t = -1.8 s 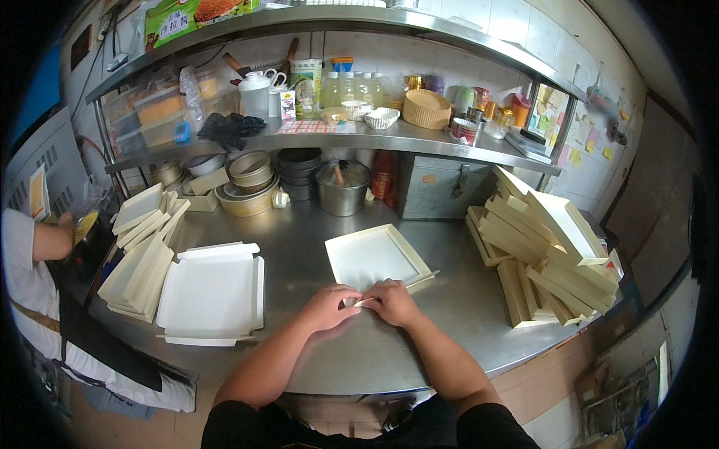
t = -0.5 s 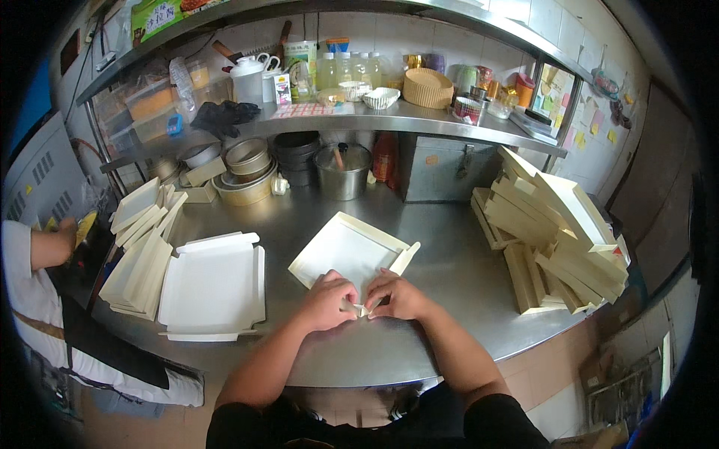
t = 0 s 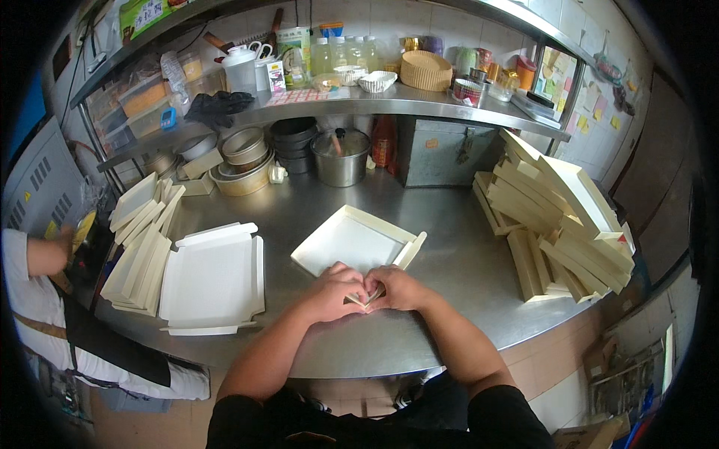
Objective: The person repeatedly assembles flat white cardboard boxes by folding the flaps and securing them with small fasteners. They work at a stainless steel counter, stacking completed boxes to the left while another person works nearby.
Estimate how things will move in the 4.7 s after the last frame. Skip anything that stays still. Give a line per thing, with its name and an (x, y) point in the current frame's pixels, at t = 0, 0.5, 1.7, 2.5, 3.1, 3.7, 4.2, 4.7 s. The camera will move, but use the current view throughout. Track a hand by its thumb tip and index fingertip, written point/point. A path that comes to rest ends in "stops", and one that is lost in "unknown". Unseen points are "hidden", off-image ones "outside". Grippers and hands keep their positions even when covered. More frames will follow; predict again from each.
white and cream cardboard box: (356, 251) (353, 252) (356, 229) (364, 239) (368, 242) (359, 250) stops
left hand: (361, 310)/(360, 301) (361, 317)/(357, 301) (362, 285)/(359, 277) (360, 283)/(353, 276) (353, 293)/(352, 287) (351, 313)/(348, 300) stops
right hand: (367, 313)/(369, 293) (371, 311)/(369, 300) (388, 280)/(368, 266) (370, 287)/(370, 270) (371, 308)/(364, 283) (365, 319)/(368, 304) stops

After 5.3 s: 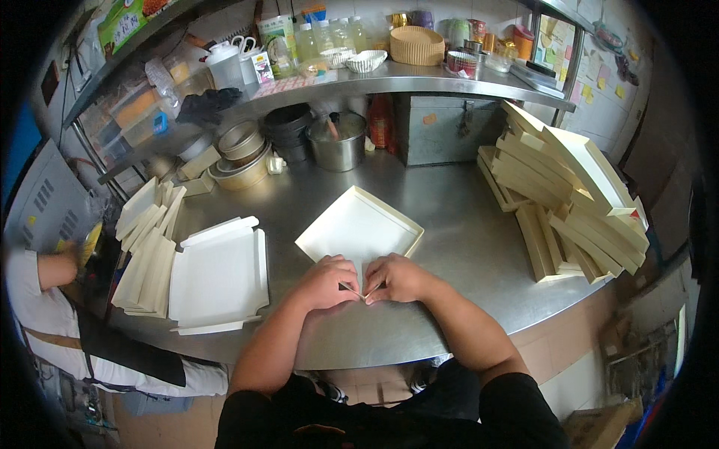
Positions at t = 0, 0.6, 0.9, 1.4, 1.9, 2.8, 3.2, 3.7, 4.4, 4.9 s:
white and cream cardboard box: (359, 235) (364, 234) (329, 226) (137, 247) (132, 256) stops
white and cream cardboard box: (219, 276) (219, 276) (219, 276) (219, 276) (219, 276) (244, 243) (356, 222) (351, 219) (381, 217) (378, 220)
left hand: (355, 298)/(352, 293) (364, 292)/(355, 276) (315, 270)/(304, 263) (130, 285)/(121, 274) (178, 291)/(172, 276) (261, 262)/(260, 258) (377, 255)/(373, 248) (348, 259)/(345, 257) (348, 270)/(349, 265) (353, 274)/(355, 265)
right hand: (370, 304)/(366, 294) (366, 287)/(364, 279) (384, 239)/(387, 231) (376, 249)/(376, 243) (379, 249)/(380, 246) (385, 239)/(386, 234) (386, 247)/(383, 241) (375, 257)/(375, 252) (371, 266)/(369, 261) (369, 270)/(365, 266)

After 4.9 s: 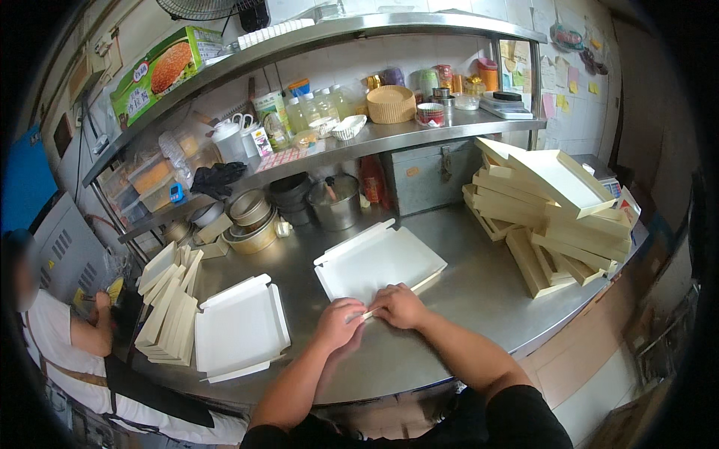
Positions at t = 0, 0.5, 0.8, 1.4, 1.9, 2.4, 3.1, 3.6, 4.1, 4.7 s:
white and cream cardboard box: (379, 269) (366, 280) (353, 286) (354, 285) (359, 278) (358, 273) (363, 271) (368, 270) (366, 290) (364, 289)
left hand: (361, 319)/(362, 311) (371, 337)/(370, 326) (375, 343)/(374, 330) (376, 344)/(369, 338) (369, 335)/(366, 327) (345, 311)/(343, 310) (362, 315)/(351, 306) (368, 321)/(362, 318) (362, 346)/(354, 333) (365, 347)/(355, 335)
right hand: (375, 314)/(372, 311) (382, 331)/(379, 324) (383, 337)/(383, 327) (382, 343)/(377, 331) (382, 326)/(383, 316) (386, 311)/(391, 308) (375, 312)/(373, 306) (376, 316)/(378, 306) (384, 347)/(385, 333) (385, 349)/(386, 339)

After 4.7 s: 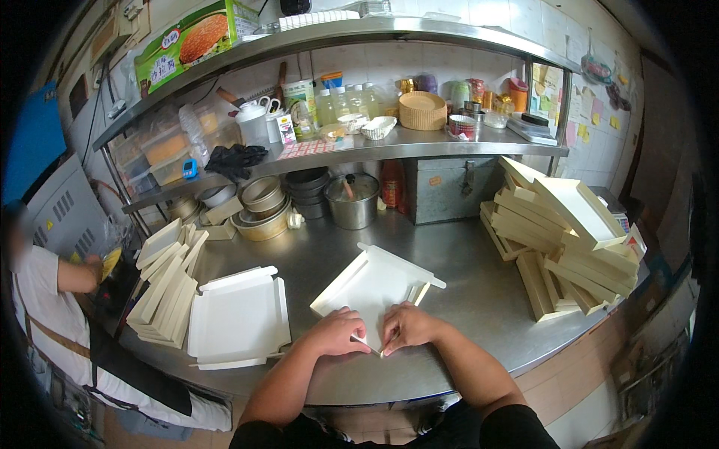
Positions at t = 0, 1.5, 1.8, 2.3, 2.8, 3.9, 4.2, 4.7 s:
white and cream cardboard box: (374, 292) (383, 284) (352, 272) (364, 271) (362, 268) (363, 271) (367, 273) (382, 272)
left hand: (367, 351)/(358, 337) (359, 319)/(366, 311) (369, 324)/(358, 309) (349, 303)/(352, 303) (349, 301)/(348, 294) (349, 300)/(343, 300) (353, 303)/(348, 303) (370, 322)/(375, 315)
right hand: (387, 354)/(389, 345) (387, 319)/(387, 313) (398, 305)/(402, 287) (405, 292)/(407, 286) (411, 283)/(413, 279) (398, 294)/(402, 291) (400, 294)/(402, 292) (390, 313)/(385, 309)

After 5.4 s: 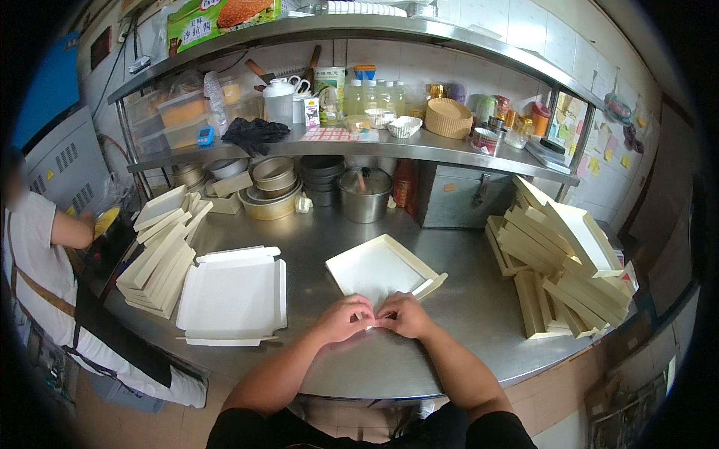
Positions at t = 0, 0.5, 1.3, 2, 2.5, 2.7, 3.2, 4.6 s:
white and cream cardboard box: (382, 275) (367, 280) (365, 281) (365, 288) (362, 283) (374, 278) (362, 274) (384, 273)
left hand: (372, 324)/(369, 316) (364, 332)/(368, 319) (359, 340)/(362, 322) (364, 346)/(361, 337) (364, 341)/(364, 329) (352, 324)/(355, 315) (370, 329)/(372, 325) (367, 311)/(365, 304)
right hand: (376, 326)/(379, 318) (374, 336)/(376, 328) (381, 339)/(378, 328) (374, 346)/(374, 332) (381, 328)/(382, 320) (387, 317)/(390, 310) (378, 349)/(371, 314) (379, 319)/(381, 298)

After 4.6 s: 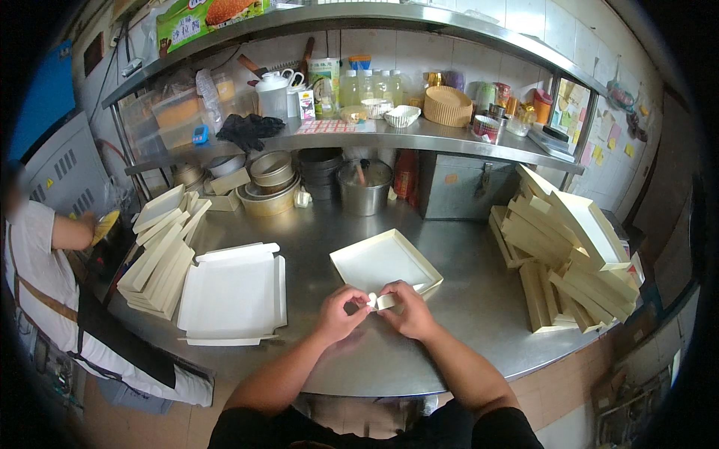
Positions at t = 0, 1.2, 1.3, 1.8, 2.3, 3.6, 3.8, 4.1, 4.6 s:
white and cream cardboard box: (384, 268) (377, 279) (381, 280) (366, 285) (364, 278) (147, 251) stops
white and cream cardboard box: (233, 295) (233, 295) (233, 295) (233, 295) (233, 295) (233, 295) (229, 294) (227, 291) (351, 271)
left hand: (368, 308)/(366, 300) (362, 334)/(356, 322) (364, 338)/(357, 323) (363, 349)/(356, 332) (361, 341)/(362, 332) (253, 333)/(252, 318) (250, 329)/(248, 326) (243, 309)/(241, 307) (375, 273)/(374, 264)
right hand: (381, 315)/(382, 294) (377, 339)/(374, 332) (376, 343)/(374, 334) (377, 350)/(372, 343) (376, 342)/(372, 331) (386, 299)/(386, 296) (386, 299)/(386, 297) (384, 300)/(385, 299) (404, 294)/(403, 273)

